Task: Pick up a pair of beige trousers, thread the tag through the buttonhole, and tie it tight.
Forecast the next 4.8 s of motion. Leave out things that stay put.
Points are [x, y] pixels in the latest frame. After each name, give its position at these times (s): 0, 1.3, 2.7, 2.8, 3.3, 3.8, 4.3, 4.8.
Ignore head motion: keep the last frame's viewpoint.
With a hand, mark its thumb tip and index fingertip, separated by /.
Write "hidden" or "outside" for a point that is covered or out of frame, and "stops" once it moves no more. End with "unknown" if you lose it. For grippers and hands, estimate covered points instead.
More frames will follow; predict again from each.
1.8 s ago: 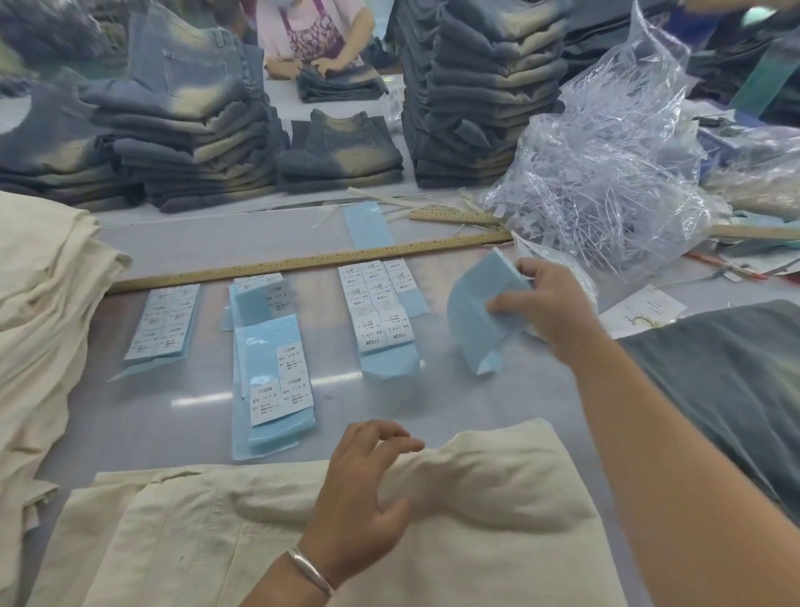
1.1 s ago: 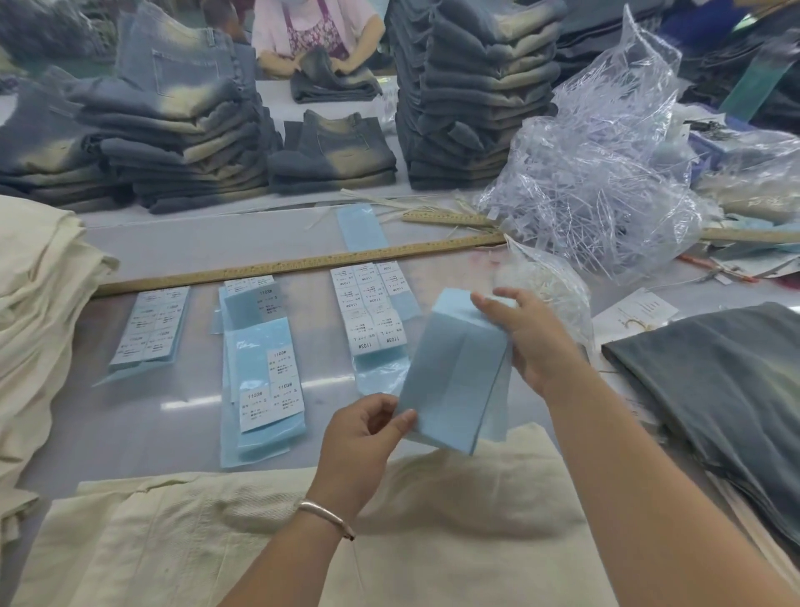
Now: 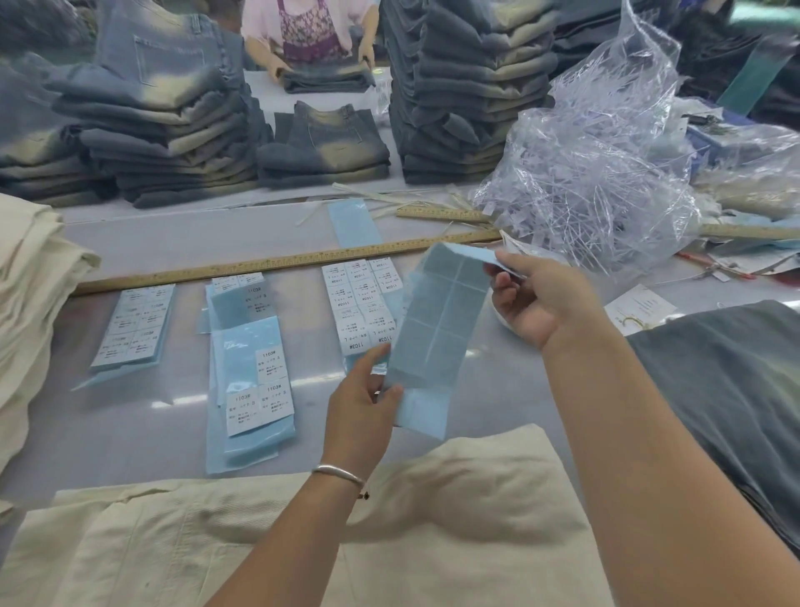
long blue label backing strip: [440, 335] [414, 328] [433, 348] [433, 348] [430, 362] [434, 360] [442, 355] [435, 353]
small white size sticker: hidden hidden [425, 364] [430, 355] [410, 344] [416, 339] [517, 369] [500, 412]
left hand: [393, 386]/[395, 348] [442, 420]/[468, 401] [394, 360]/[393, 340] [395, 353]/[397, 334] [387, 349]/[409, 336] [390, 328]/[389, 332] [369, 276]/[378, 285] [499, 418]/[494, 406]
right hand: [489, 258]/[491, 257] [430, 364]/[464, 326] [471, 325]/[471, 325] [425, 336]/[426, 322] [407, 339]/[405, 313] [423, 322]/[418, 319] [533, 361]/[543, 340] [509, 408]/[513, 365]

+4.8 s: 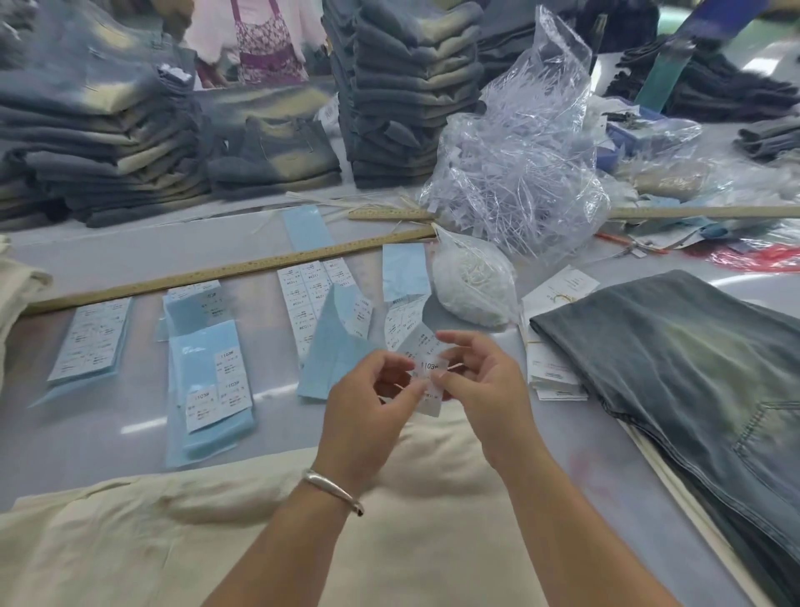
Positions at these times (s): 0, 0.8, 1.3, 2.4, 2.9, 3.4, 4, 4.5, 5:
small white size sticker: [425, 375] [500, 417] [512, 419] [476, 414] [489, 393] [482, 392] [503, 397] [467, 390] [506, 459]
white hang tag with black calligraphy: hidden hidden hidden [514, 375] [519, 372] [515, 374] [520, 373] [521, 371] [529, 347]
banded stack of white hang tags: [552, 360] [551, 358] [554, 361] [512, 382] stops
left hand: [424, 380]/[417, 370] [490, 416]/[481, 394] [503, 417]/[495, 393] [466, 411]/[458, 391] [481, 391]/[473, 370] [477, 391]/[468, 371] [480, 360]/[491, 361] [439, 360]/[457, 355] [499, 401]/[513, 384]
right hand: [435, 373]/[434, 334] [533, 373]/[556, 371] [550, 352]/[559, 361] [495, 354]/[510, 315] [490, 354]/[502, 323] [494, 347]/[501, 329] [493, 353]/[495, 313] [514, 414]/[513, 409] [540, 350]/[540, 357]

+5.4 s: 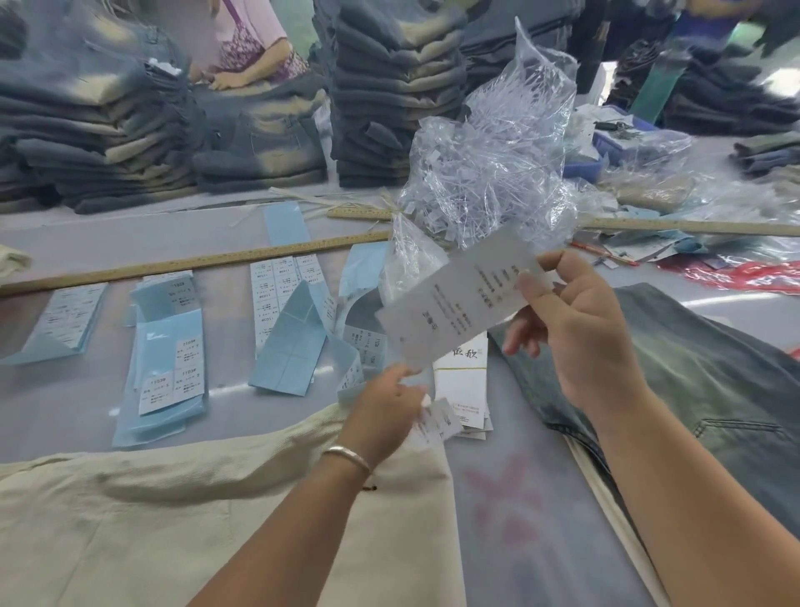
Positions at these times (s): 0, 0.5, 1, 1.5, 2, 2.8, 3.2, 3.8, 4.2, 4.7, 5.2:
small white size sticker: [436, 423] [187, 447] outside outside outside outside outside [193, 600] [309, 493] [298, 489] [277, 508]
white hang tag with black calligraphy: [462, 298] [270, 392] outside outside outside outside outside outside [270, 506] [241, 519] [204, 565]
left hand: [415, 382]/[427, 366] [138, 436]/[157, 424] outside outside outside outside outside/[72, 495] [186, 534]/[211, 532] [309, 468]/[319, 456] [287, 471]/[298, 464] [255, 527]/[295, 499]
right hand: [522, 274]/[525, 278] [361, 446]/[324, 407] outside/[177, 549] outside outside outside outside outside [294, 538]/[291, 545] [266, 550]/[278, 524] [247, 596]/[253, 552]

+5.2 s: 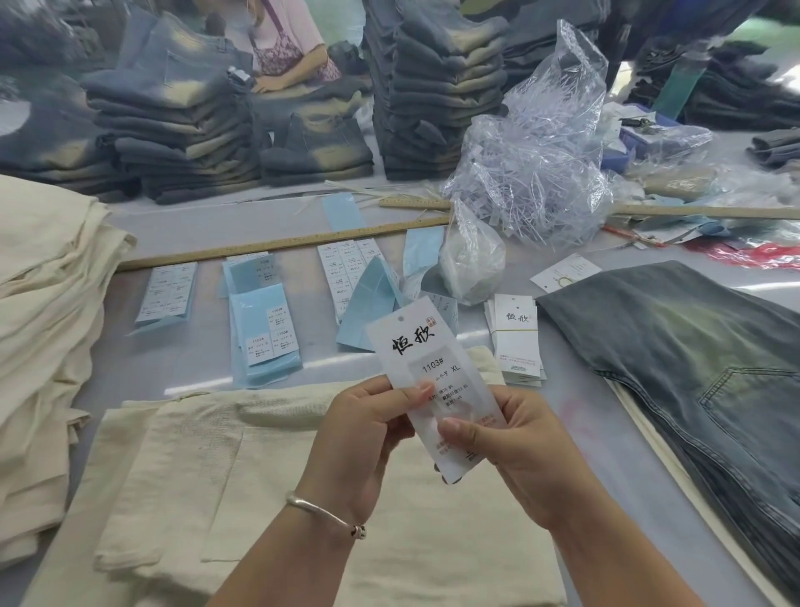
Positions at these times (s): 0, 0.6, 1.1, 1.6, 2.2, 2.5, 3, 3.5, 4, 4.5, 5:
small white size sticker: [442, 382] [455, 366] [452, 365] [453, 362] [420, 345] [422, 362] [430, 357] [433, 353] [407, 362] [394, 422] [484, 489]
white hang tag with black calligraphy: [436, 387] [450, 362] [450, 365] [449, 364] [417, 343] [421, 361] [429, 360] [431, 353] [403, 363] [385, 416] [476, 489]
thin white tag string: hidden hidden hidden hidden hidden hidden hidden [460, 224] [445, 280] [505, 374] [552, 413]
left hand: [433, 390]/[446, 383] [427, 384]/[446, 394] [429, 386]/[448, 383] [442, 382]/[454, 368] [422, 349]/[426, 356] [417, 360]/[425, 359] [426, 359]/[432, 362] [427, 354]/[436, 351] [421, 371]/[398, 345] [386, 424]/[396, 397] [482, 488]/[490, 460]
right hand: [437, 429]/[426, 412] [471, 365]/[439, 365] [458, 366]/[441, 372] [455, 368]/[445, 379] [477, 254]/[457, 241] [476, 258]/[476, 259] [463, 245]/[472, 255] [459, 220]/[464, 223] [453, 270]/[445, 283] [511, 354]/[486, 359] [556, 412]/[544, 427]

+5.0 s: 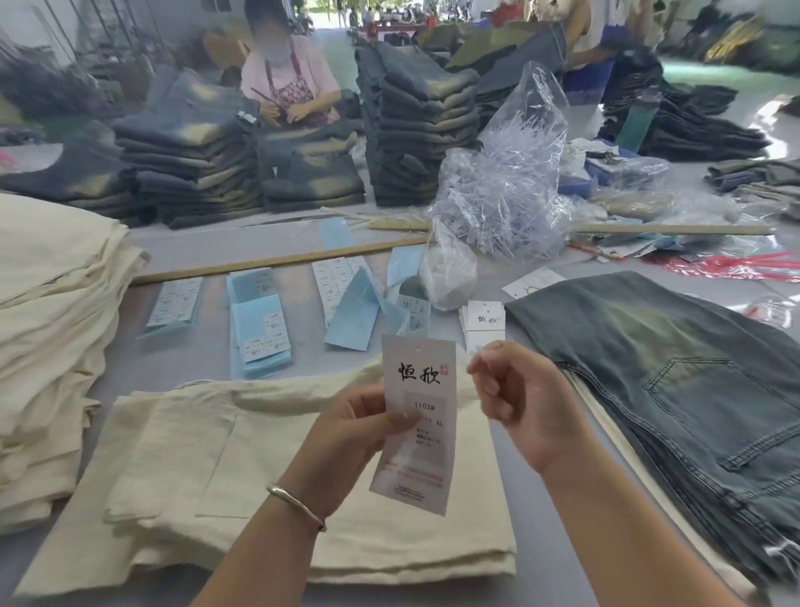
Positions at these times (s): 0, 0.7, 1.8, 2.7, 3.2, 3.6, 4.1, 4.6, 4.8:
small white size sticker: [424, 423] [427, 442] [424, 449] [424, 443] [407, 447] hidden hidden hidden hidden
white hang tag with black calligraphy: [418, 423] [430, 437] [423, 456] [421, 456] [411, 444] [344, 460] [243, 448] [215, 491] [207, 492]
thin white tag string: [476, 360] hidden [420, 370] [418, 369] [420, 397] [335, 382] [259, 410] [185, 440] [158, 447]
left hand: [420, 419]/[431, 403] [434, 419]/[426, 421] [414, 369]/[423, 367] [415, 371]/[418, 365] [406, 385]/[404, 376] [335, 388]/[334, 390] [190, 412]/[195, 415] [179, 448]/[175, 456] [157, 442]/[153, 448]
right hand: [479, 359]/[471, 373] [448, 431]/[454, 434] [426, 369]/[438, 398] [426, 374]/[421, 400] [398, 385]/[406, 408] [323, 392]/[333, 414] [317, 400]/[325, 422] [184, 424]/[183, 446] [168, 427]/[172, 447]

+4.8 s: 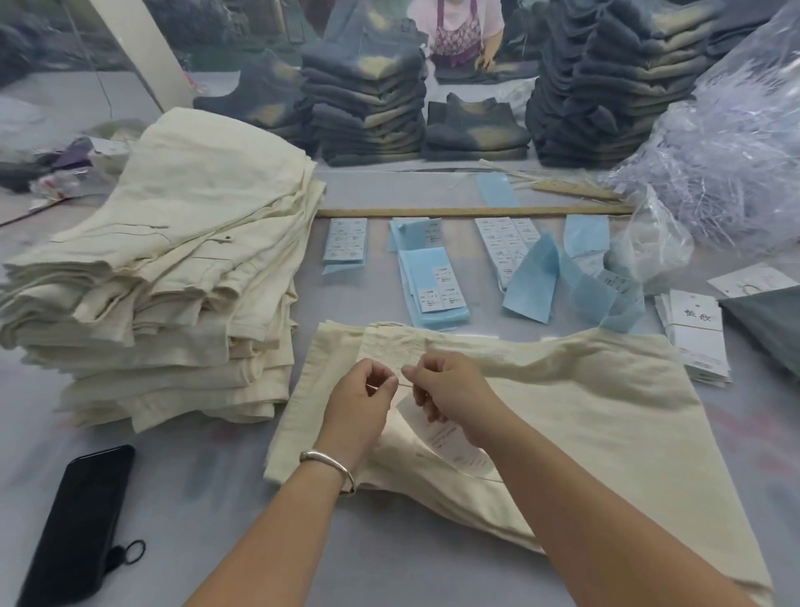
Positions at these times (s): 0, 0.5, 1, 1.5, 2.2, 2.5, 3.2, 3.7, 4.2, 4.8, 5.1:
white hang tag with black calligraphy: [445, 438] [440, 414] [436, 393] [432, 393] [434, 389] [443, 381] [402, 407] [394, 374] [386, 372] stops
thin white tag string: [398, 383] [409, 358] [370, 414] [367, 414] [369, 415] [378, 413] [371, 410] [379, 402] [369, 407] [375, 404] [376, 409]
left hand: [392, 378]/[395, 383] [348, 408]/[346, 396] [351, 435]/[362, 425] [356, 425]/[350, 422] [367, 425]/[370, 422] [388, 417]/[396, 422] [337, 415]/[341, 430] [375, 395]/[362, 398] [358, 404]/[361, 396] [368, 403]/[368, 407] [372, 405]/[373, 407]
right hand: [405, 366]/[415, 387] [406, 347]/[424, 366] [371, 411]/[376, 426] [370, 410]/[379, 421] [373, 406]/[383, 415] [380, 404]/[389, 406] [396, 379]/[406, 398] [386, 381]/[402, 382] [382, 399]/[375, 391] [384, 401]/[375, 387] [387, 418]/[379, 395]

